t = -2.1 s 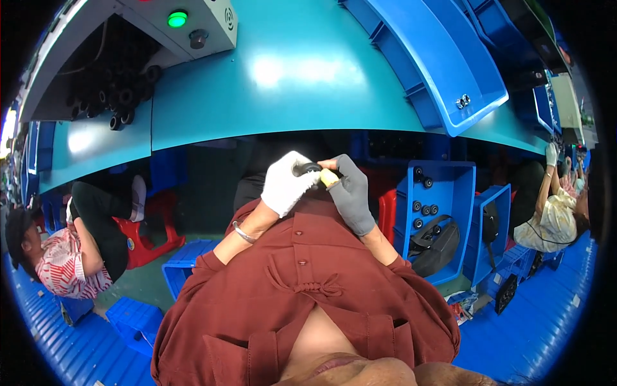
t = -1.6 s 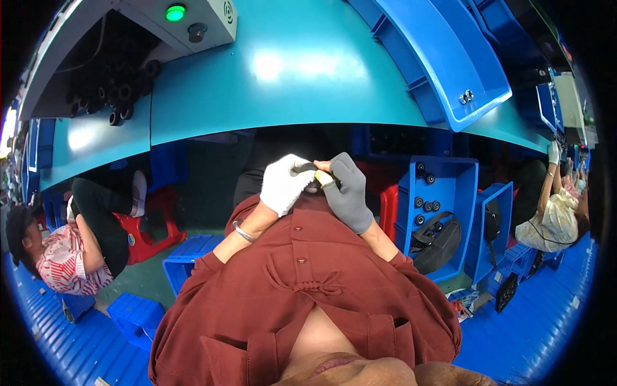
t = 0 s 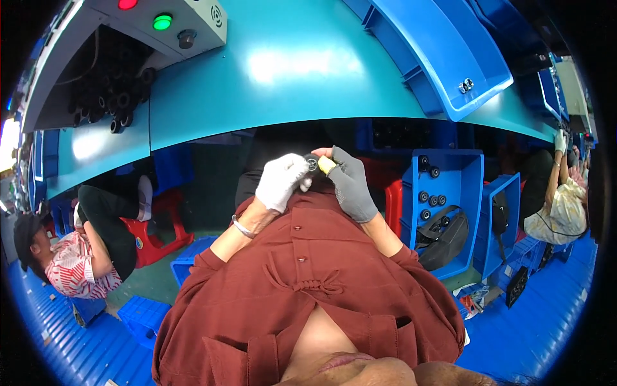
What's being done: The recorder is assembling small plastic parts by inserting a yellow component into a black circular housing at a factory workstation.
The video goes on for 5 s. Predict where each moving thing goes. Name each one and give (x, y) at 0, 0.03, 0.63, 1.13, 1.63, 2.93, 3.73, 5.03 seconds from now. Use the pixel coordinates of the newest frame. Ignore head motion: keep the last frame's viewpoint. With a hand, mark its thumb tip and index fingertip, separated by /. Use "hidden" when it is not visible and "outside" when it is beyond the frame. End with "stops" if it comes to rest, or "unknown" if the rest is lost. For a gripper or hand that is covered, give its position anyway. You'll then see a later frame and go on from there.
left hand: (306, 165)/(309, 170) (304, 165)/(309, 170) (304, 164)/(308, 169) (304, 164)/(313, 167) (317, 169)/(318, 172) (299, 157)/(316, 159) (314, 163)/(318, 160) (317, 173)/(314, 161)
right hand: (326, 161)/(314, 157) (326, 161)/(313, 158) (317, 176)/(312, 154) (311, 179)/(314, 156) (319, 176)/(318, 159) (313, 175)/(315, 152) (334, 161)/(325, 158) (328, 162)/(325, 159)

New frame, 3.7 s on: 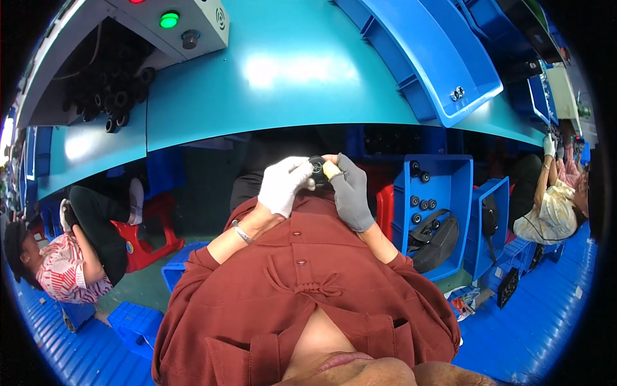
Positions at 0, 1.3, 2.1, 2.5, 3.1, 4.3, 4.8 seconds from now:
left hand: (308, 168)/(313, 164) (312, 177)/(308, 166) (309, 183)/(312, 149) (310, 179)/(307, 161) (312, 171)/(315, 165) (294, 159)/(312, 164) (294, 161)/(311, 163)
right hand: (329, 166)/(319, 163) (323, 167)/(320, 164) (322, 168)/(321, 174) (323, 165)/(314, 172) (319, 179)/(317, 156) (308, 178)/(313, 160) (311, 179)/(312, 161)

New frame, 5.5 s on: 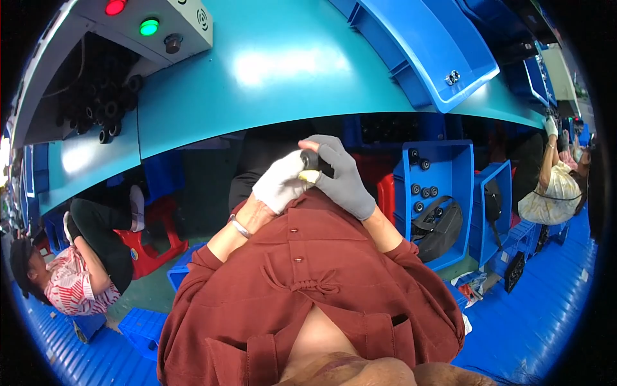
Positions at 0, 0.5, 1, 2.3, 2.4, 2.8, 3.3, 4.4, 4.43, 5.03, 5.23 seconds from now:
left hand: (296, 158)/(311, 153) (307, 162)/(306, 160) (309, 163)/(310, 160) (298, 161)/(307, 158) (299, 159)/(309, 157) (297, 156)/(310, 154) (289, 149)/(309, 154) (303, 156)/(310, 152) (303, 156)/(310, 152) (305, 160)/(306, 156) (306, 160)/(306, 157)
right hand: (309, 169)/(309, 146) (318, 168)/(316, 153) (316, 172)/(314, 150) (311, 173)/(313, 152) (311, 173)/(313, 152) (315, 172)/(311, 150) (312, 172)/(315, 148) (324, 155)/(315, 148) (324, 155)/(314, 148) (317, 163)/(312, 148) (318, 164)/(315, 148)

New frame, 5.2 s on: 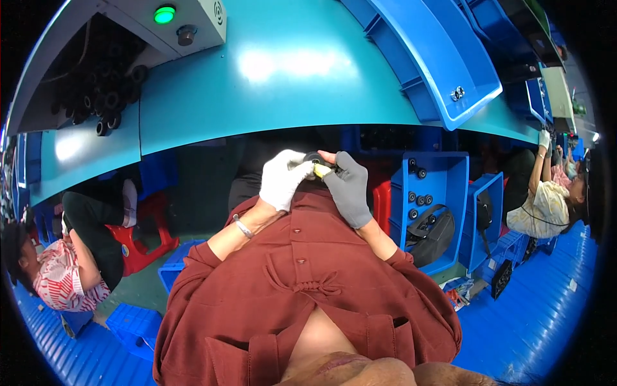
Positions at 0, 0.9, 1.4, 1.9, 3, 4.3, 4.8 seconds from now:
right hand: (321, 169)/(319, 153) (334, 161)/(322, 150) (325, 175)/(320, 150) (320, 180)/(315, 155) (319, 170)/(320, 149) (319, 176)/(315, 155) (315, 177)/(316, 160)

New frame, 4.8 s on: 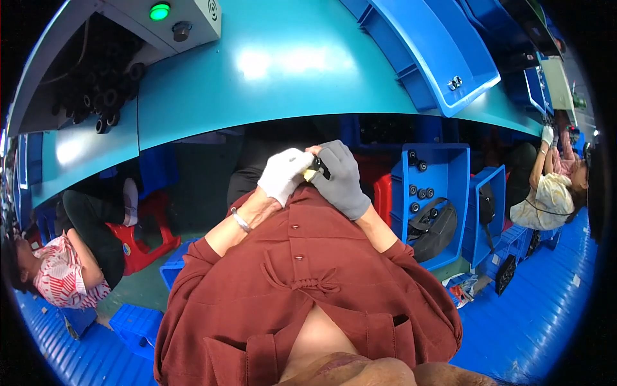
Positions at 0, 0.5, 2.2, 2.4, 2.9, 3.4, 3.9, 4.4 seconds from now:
black toy wheel with chrome hub: (317, 163) (319, 161) (309, 152) (309, 155) (311, 155) stops
left hand: (305, 156)/(305, 163) (310, 157)/(314, 154) (312, 161)/(308, 154) (311, 163)/(306, 154) (307, 160)/(306, 144) (305, 154)/(311, 152) stops
right hand: (313, 169)/(314, 152) (311, 169)/(312, 146) (322, 155)/(317, 146) (320, 156)/(316, 147) (321, 150)/(316, 152) (328, 161)/(320, 150) stops

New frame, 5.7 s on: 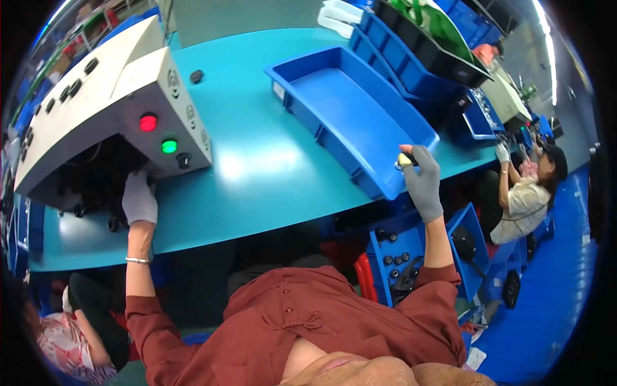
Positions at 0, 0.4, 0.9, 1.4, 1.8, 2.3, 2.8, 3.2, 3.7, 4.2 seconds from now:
black toy wheel with chrome hub: (411, 159) hidden hidden hidden (389, 145) (332, 182) (321, 186) (323, 187) (323, 188) hidden
small chrome wheel hub: (404, 161) (404, 161) hidden hidden hidden (323, 187) (313, 186) (315, 187) (315, 187) (297, 213)
black rubber tire ring: hidden hidden hidden hidden hidden (174, 180) (242, 203) (258, 200) (270, 205) (282, 211)
left hand: (152, 183)/(147, 169) (152, 147)/(150, 136) (158, 144)/(154, 131) (162, 136)/(157, 125) (156, 121)/(151, 110) (163, 189)/(172, 177) (229, 213)/(243, 194) (241, 205)/(261, 194) (265, 212)/(267, 199) (289, 222)/(263, 191)
right hand: (407, 162)/(404, 151) (410, 148)/(406, 147) (405, 159)/(405, 156) (399, 144)/(404, 140) (384, 148)/(389, 145) (332, 188)/(328, 177) (325, 189)/(319, 180) (330, 193)/(320, 182) (326, 193)/(319, 182) (305, 218)/(290, 205)

